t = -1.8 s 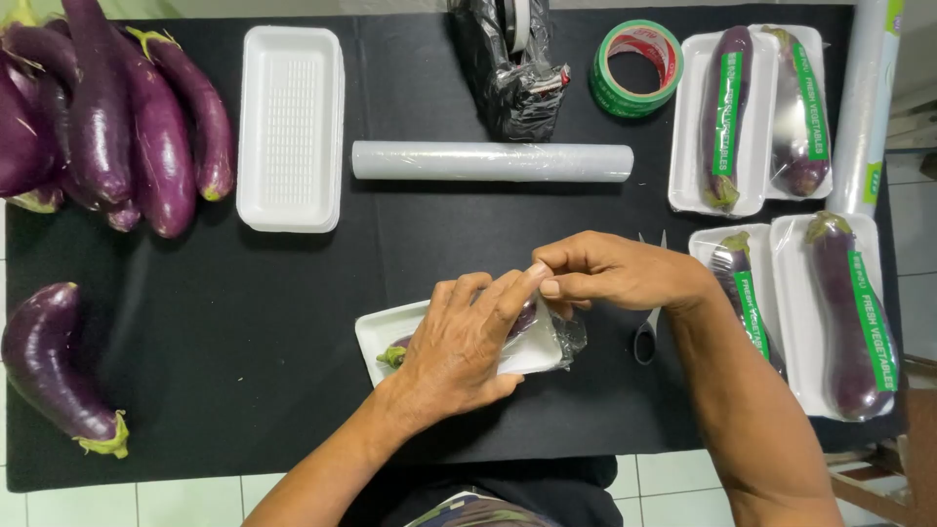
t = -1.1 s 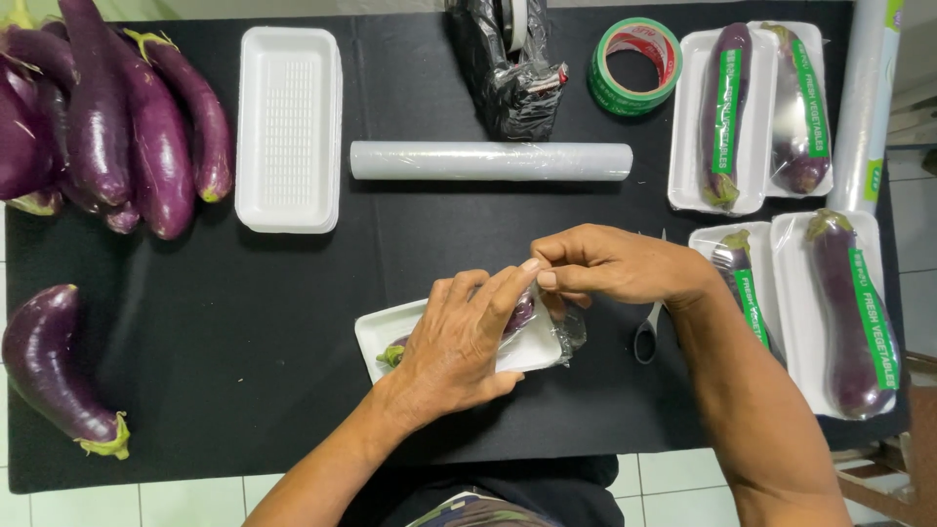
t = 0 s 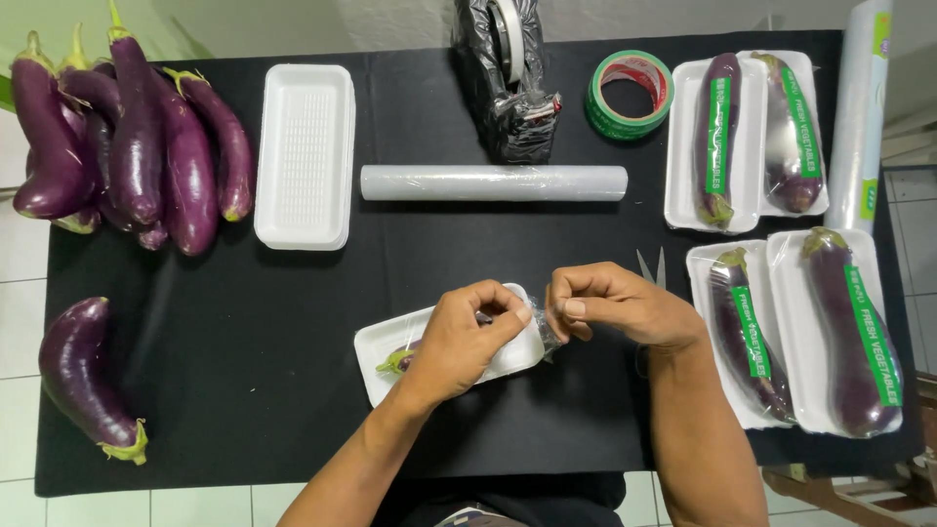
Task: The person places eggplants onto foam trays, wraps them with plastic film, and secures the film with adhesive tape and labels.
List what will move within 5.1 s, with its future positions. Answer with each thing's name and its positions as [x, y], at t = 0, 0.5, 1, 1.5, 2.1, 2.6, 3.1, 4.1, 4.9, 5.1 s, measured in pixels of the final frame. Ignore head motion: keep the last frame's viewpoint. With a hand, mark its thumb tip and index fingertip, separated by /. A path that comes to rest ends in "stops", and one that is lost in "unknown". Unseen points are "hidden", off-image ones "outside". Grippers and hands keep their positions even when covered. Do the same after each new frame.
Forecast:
piece of clear tape: [539, 310] [532, 292] [525, 286] [526, 287] [523, 289] [563, 269] [529, 312] [512, 284] stops
left hand: [528, 312]/[528, 313] [518, 294]/[514, 301] [517, 285]/[514, 294] [522, 373]/[516, 272] [520, 377]/[515, 280] [505, 372]/[501, 273] [501, 326]/[489, 255] [498, 286]/[502, 283] [486, 289]/[467, 271] [531, 352]/[498, 260]
right hand: [559, 304]/[573, 326] [536, 289]/[562, 300] [532, 287]/[561, 298] [534, 292]/[554, 297] [532, 295]/[544, 299] [578, 264]/[583, 279] [528, 311]/[549, 314] [525, 289]/[545, 297] [516, 287]/[534, 294] [522, 280]/[534, 293]

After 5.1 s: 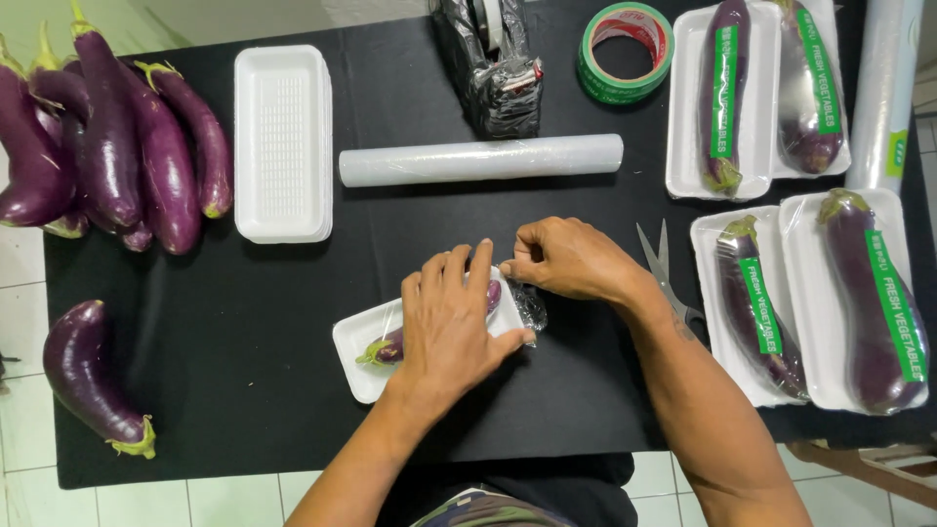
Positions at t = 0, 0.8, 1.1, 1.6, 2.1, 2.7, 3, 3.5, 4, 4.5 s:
film-wrapped foam tray with eggplant: [430, 334] [432, 342] [440, 342] [468, 349] [471, 338] [453, 319] [451, 318] stops
piece of clear tape: [496, 269] [515, 279] [522, 286] [541, 302] hidden hidden hidden hidden hidden hidden
left hand: [527, 336]/[487, 243] [513, 368]/[505, 271] [518, 376]/[516, 280] [558, 390]/[535, 294] [563, 376]/[530, 257] [531, 323]/[512, 220] [536, 321]/[508, 222] [533, 314]/[518, 255] [542, 317]/[519, 255] [520, 335]/[518, 245]
right hand: [513, 263]/[527, 275] [531, 273]/[560, 286] [528, 280]/[560, 293] [536, 314]/[515, 320] [548, 230]/[528, 223] [513, 281]/[534, 257] [534, 260]/[532, 280] [526, 269]/[531, 275] [538, 252]/[534, 278] [526, 244]/[525, 265]

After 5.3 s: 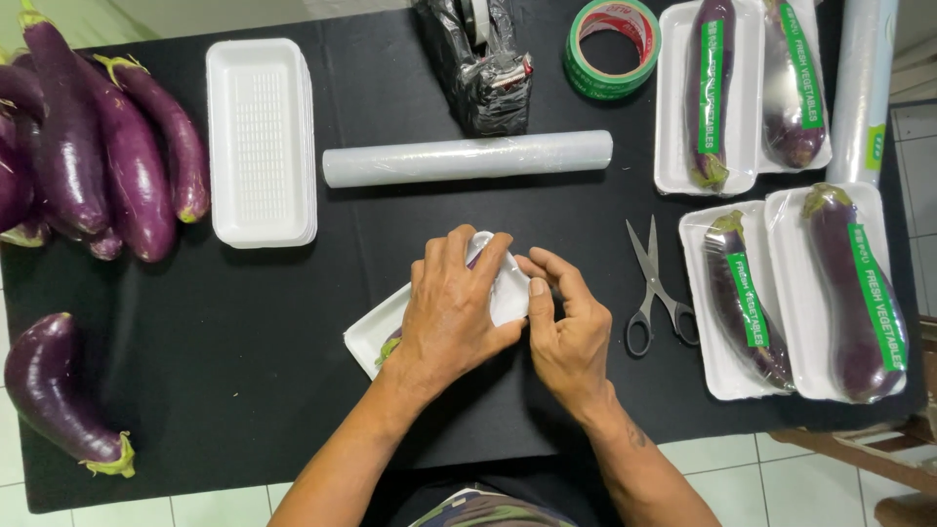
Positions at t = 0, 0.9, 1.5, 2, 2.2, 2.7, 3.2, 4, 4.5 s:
film-wrapped foam tray with eggplant: [439, 310] [435, 321] stops
roll of clear plastic film: [467, 158] [467, 158] [467, 158] [466, 183] [476, 212] stops
piece of clear tape: hidden [497, 61] [516, 89] [539, 144] [542, 256] [540, 296] [519, 277] [514, 254] [505, 260]
left hand: [514, 323]/[505, 240] [497, 126]/[473, 76] [490, 120]/[473, 79] [473, 122]/[455, 83] [497, 258]/[498, 219] [539, 287]/[548, 279] [508, 280]/[501, 285] [498, 275]/[494, 269] [516, 328]/[499, 230]
right hand: [538, 276]/[531, 252] [504, 45]/[504, 77] [516, 100]/[523, 125] [550, 141]/[540, 160] [574, 247]/[563, 270] [558, 298]/[560, 329] [524, 276]/[551, 290] [512, 263]/[537, 263] [514, 270]/[535, 260]

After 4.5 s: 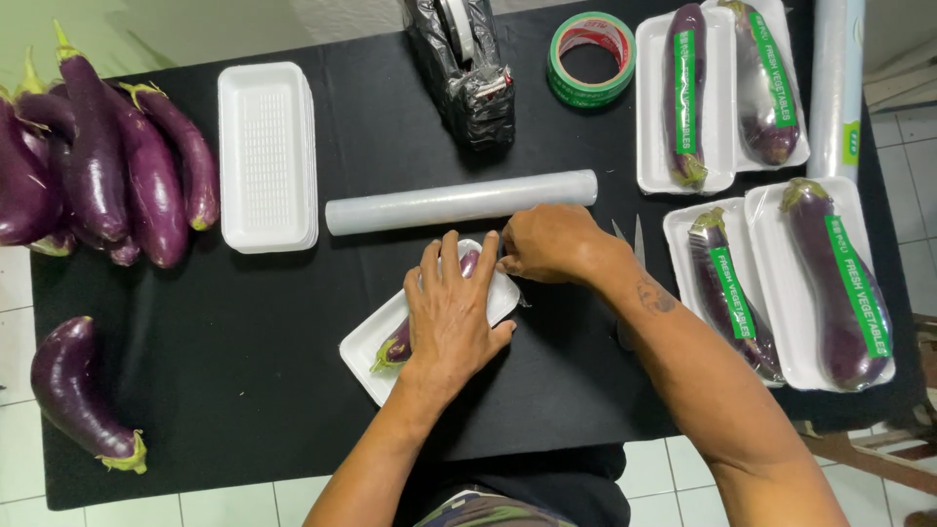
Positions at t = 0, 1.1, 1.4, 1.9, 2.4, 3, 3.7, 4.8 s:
film-wrapped foam tray with eggplant: [429, 324] [437, 334] [445, 336] [455, 329] [447, 311] [444, 324] [444, 324] [428, 324]
piece of clear tape: [498, 261] [519, 290] [516, 296] hidden hidden hidden hidden hidden
piece of clear tape: hidden hidden hidden hidden hidden [487, 63] [498, 110] [529, 235]
left hand: [509, 327]/[490, 231] [502, 355]/[504, 284] [509, 368]/[509, 289] [519, 355]/[520, 265] [515, 318]/[487, 234] [495, 139]/[461, 79] [486, 133]/[469, 89] [485, 323]/[445, 235]
right hand: [506, 270]/[527, 261] [525, 280]/[529, 287] [515, 296]/[522, 301] [477, 314]/[468, 298] [532, 238]/[502, 238] [485, 54]/[486, 75] [495, 117]/[502, 136] [505, 280]/[519, 252]

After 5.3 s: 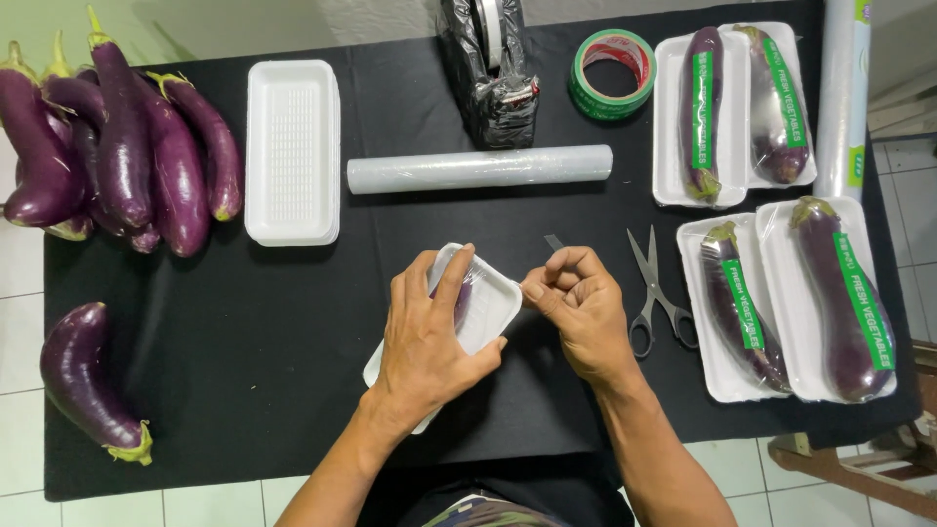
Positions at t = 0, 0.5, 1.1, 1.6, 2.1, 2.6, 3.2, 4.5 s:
film-wrapped foam tray with eggplant: [442, 334] [444, 337] [449, 334] [443, 349] [436, 348] [429, 353] [429, 354] [460, 340]
piece of clear tape: [553, 242] [555, 246] [547, 256] [545, 261] [520, 270] [507, 309] [513, 313] hidden
left hand: [500, 346]/[469, 244] [504, 348]/[476, 253] [509, 347]/[465, 250] [495, 277]/[510, 276] [490, 291]/[508, 301] [491, 292]/[487, 310] [497, 313]/[487, 308] [503, 269]/[497, 267]
right hand: [530, 284]/[545, 267] [523, 299]/[536, 266] [524, 299]/[536, 279] [522, 292]/[541, 284] [498, 302]/[514, 281] [511, 319]/[520, 338] [525, 310]/[539, 327] [544, 254]/[527, 244]

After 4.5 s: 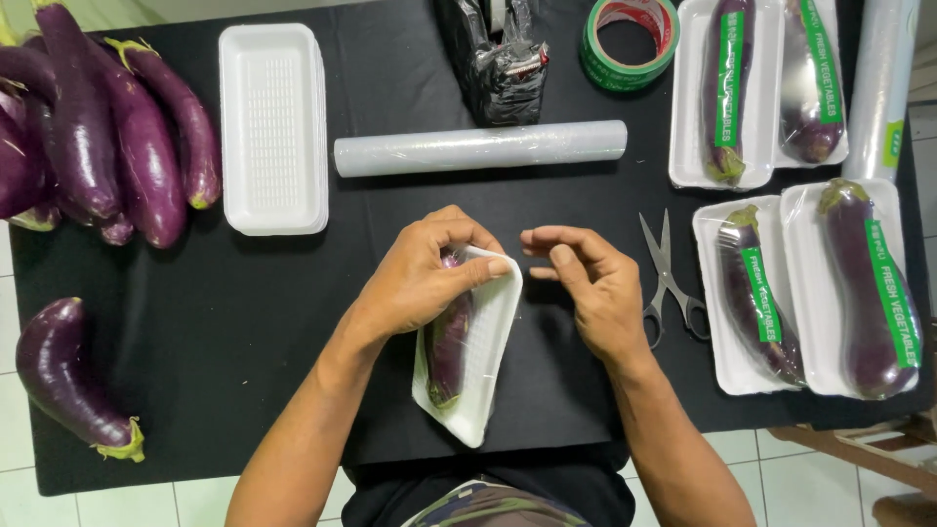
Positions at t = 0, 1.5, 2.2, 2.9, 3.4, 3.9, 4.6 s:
film-wrapped foam tray with eggplant: [464, 343] [481, 336] [490, 336] stops
roll of clear plastic film: [480, 148] [480, 148] [480, 148] [470, 171] stops
piece of clear tape: hidden hidden hidden hidden [536, 110] [575, 205] [548, 262]
left hand: [510, 267]/[503, 262] [424, 283]/[426, 249] [491, 150]/[476, 100] [517, 130]/[508, 87] [515, 127]/[506, 84] [506, 121]/[503, 78] [546, 255]/[550, 242]
right hand: [553, 246]/[535, 234] [502, 294]/[495, 294] [560, 33]/[550, 14] [552, 98]/[549, 121] [537, 118]/[550, 146] [645, 180]/[611, 231] [613, 262]/[582, 311]

